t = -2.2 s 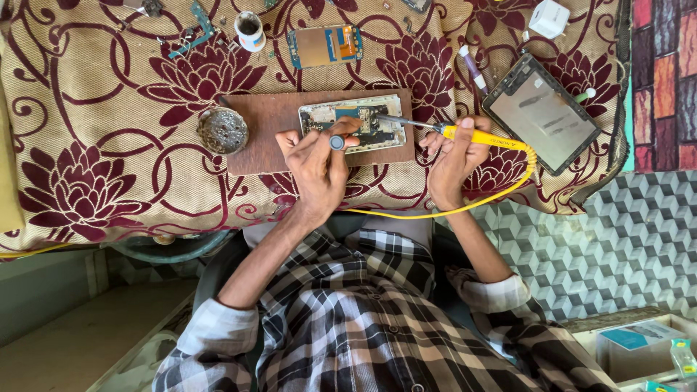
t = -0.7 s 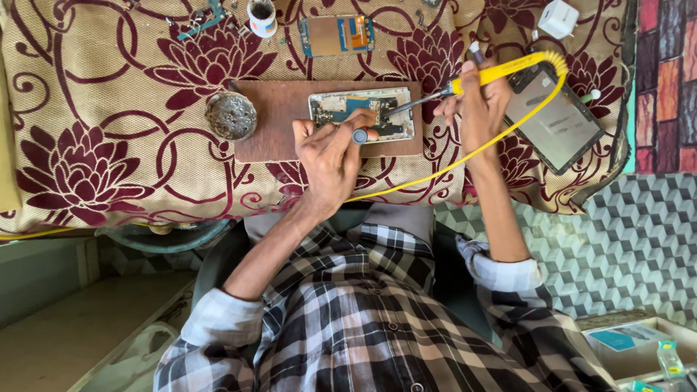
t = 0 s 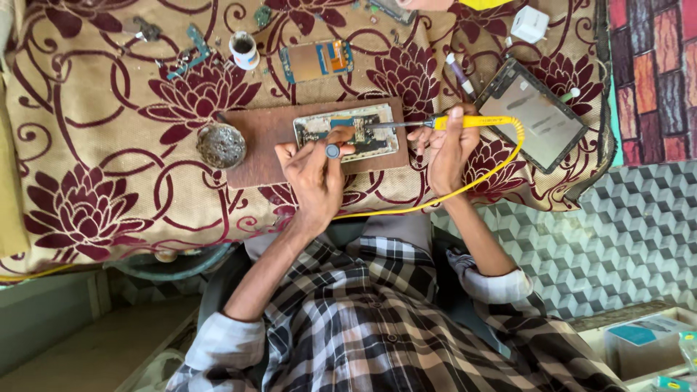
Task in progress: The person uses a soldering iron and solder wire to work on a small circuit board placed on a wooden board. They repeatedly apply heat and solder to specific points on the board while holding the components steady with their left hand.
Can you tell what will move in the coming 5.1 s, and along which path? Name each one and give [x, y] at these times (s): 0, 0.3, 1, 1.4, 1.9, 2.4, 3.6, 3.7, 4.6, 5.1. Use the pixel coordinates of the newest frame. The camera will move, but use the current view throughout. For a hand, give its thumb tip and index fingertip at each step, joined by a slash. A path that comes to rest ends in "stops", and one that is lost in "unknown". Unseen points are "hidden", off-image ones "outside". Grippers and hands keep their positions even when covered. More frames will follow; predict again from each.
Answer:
right hand: [459, 112]/[447, 117] [457, 110]/[445, 120] [455, 117]/[445, 122] [454, 118]/[443, 124] [456, 118]/[445, 122] [456, 118]/[446, 122] [468, 115]/[457, 119] [473, 115]/[463, 115] [466, 123]/[461, 128] [462, 119]/[454, 126]

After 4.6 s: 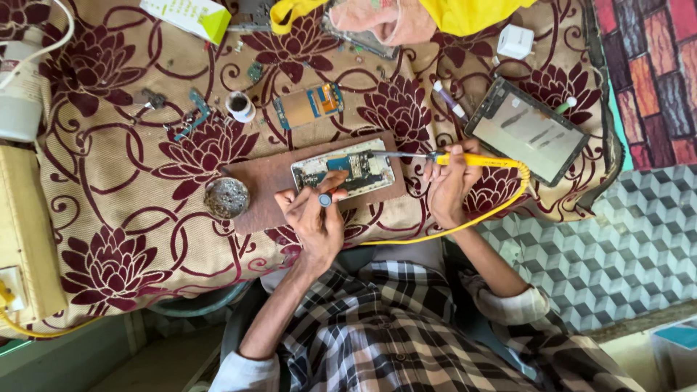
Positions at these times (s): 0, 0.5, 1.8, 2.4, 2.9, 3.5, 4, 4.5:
yellow soldering iron: [453, 159] [449, 157] [442, 157] [441, 196] [437, 196] [434, 199] [439, 196] [445, 190]
right hand: [457, 149]/[453, 154] [452, 146]/[446, 153] [442, 146]/[437, 155] [441, 194]/[437, 187] [433, 193]/[433, 188] [430, 197]/[432, 189] [435, 190]/[436, 188] [449, 183]/[447, 181]

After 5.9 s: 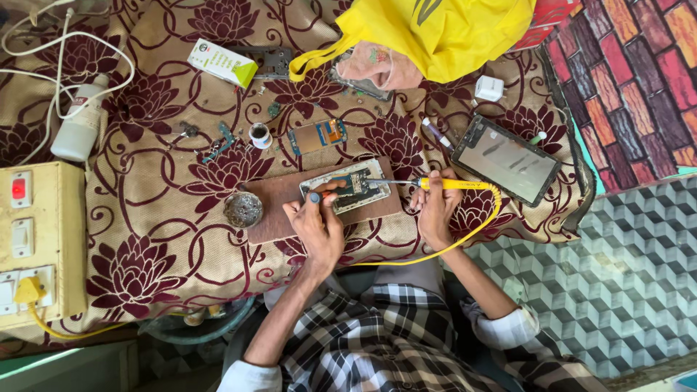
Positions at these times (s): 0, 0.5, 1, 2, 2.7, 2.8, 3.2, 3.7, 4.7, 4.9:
small screwdriver with blue cap: [316, 197] [313, 198] [360, 238] [325, 186] [336, 203] [337, 205] [343, 214] [343, 218] [317, 183] [321, 181]
small blue phone circuit board: [347, 183] [347, 188] [342, 193] [342, 190] [342, 187] [340, 186] [331, 189] [331, 191] stops
left hand: [325, 197]/[332, 192] [322, 201]/[330, 192] [352, 232]/[351, 226] [316, 214]/[317, 195] [314, 205]/[316, 210] [313, 202]/[314, 208] [339, 210]/[333, 198] [336, 220]/[335, 202] [310, 181]/[306, 174] [311, 199]/[322, 171]
right hand: [434, 173]/[432, 188] [430, 175]/[427, 186] [440, 179]/[430, 183] [446, 178]/[433, 181] [444, 177]/[433, 181] [448, 179]/[434, 180] [436, 182]/[422, 180] stops

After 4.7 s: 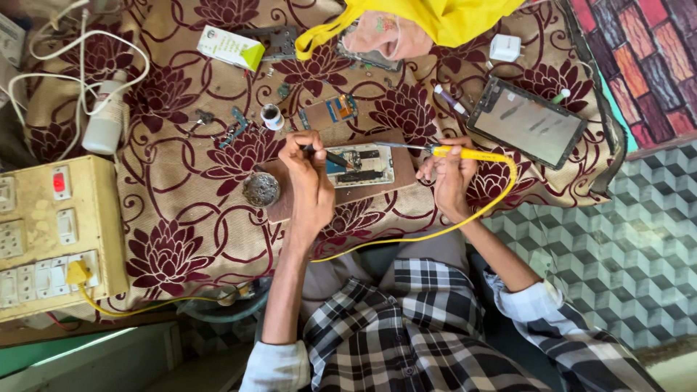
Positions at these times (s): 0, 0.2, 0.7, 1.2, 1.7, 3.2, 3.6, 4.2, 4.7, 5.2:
yellow soldering iron: [452, 152] [448, 155] [444, 155] [444, 155] [445, 154] [441, 157] [441, 159] [436, 153] [438, 154] [432, 153]
small screwdriver with blue cap: [325, 156] [330, 154] [325, 152] [330, 161] [310, 169] [321, 179] [317, 179] [324, 184] [317, 182] [316, 180]
left hand: [317, 154]/[312, 147] [322, 174]/[328, 144] [322, 157]/[311, 136] [333, 166]/[329, 135] [312, 163]/[300, 144] [327, 175]/[312, 155] [325, 183]/[306, 158] [332, 183]/[313, 162] [327, 184]/[306, 160] [326, 183]/[304, 159]
right hand: [457, 147]/[443, 143] [452, 147]/[438, 148] [448, 148]/[433, 150] [448, 147]/[436, 151] [451, 146]/[436, 147] [444, 149]/[430, 153] [446, 149]/[433, 154] [427, 151]/[424, 142] [434, 150]/[425, 151] [428, 148]/[416, 152]

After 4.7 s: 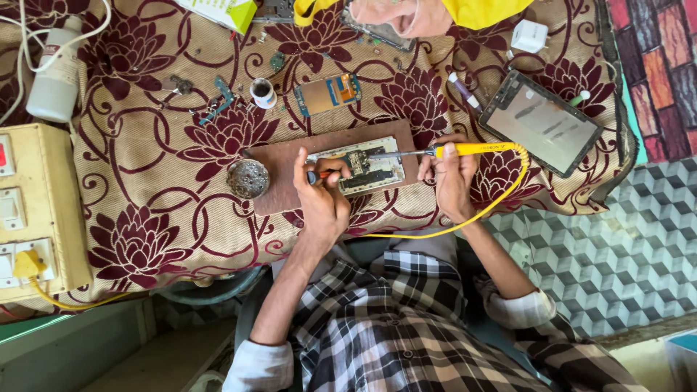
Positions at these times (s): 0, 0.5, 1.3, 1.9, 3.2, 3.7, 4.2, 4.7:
small screwdriver with blue cap: [318, 175] [318, 174] [316, 173] [315, 173] [323, 183] [323, 184] [322, 183] [327, 189]

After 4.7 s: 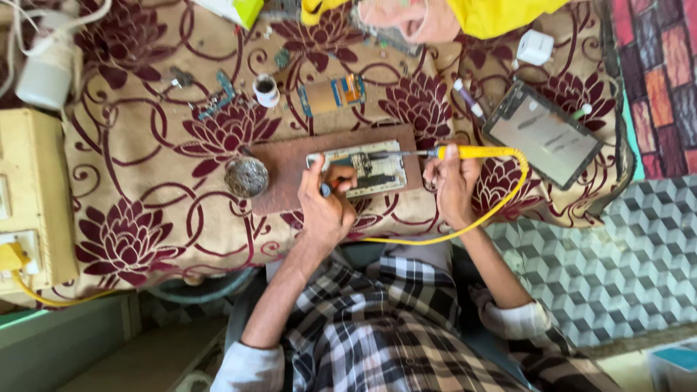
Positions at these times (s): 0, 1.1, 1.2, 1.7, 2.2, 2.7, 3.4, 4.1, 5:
yellow soldering iron: [455, 152] [446, 152] [446, 152] [445, 137] [422, 93] [418, 92] [459, 158] [454, 153] [455, 150]
small screwdriver with blue cap: [328, 188] [327, 187] [328, 188] [328, 186] [334, 188] [335, 187] [322, 174] [324, 178] [324, 181]
right hand: [454, 145]/[442, 148] [441, 147]/[430, 153] [440, 147]/[430, 155] [439, 134]/[434, 145] [407, 97]/[417, 108] [398, 101]/[414, 103] [459, 150]/[452, 155] [452, 145]/[443, 149] [456, 141]/[447, 149]

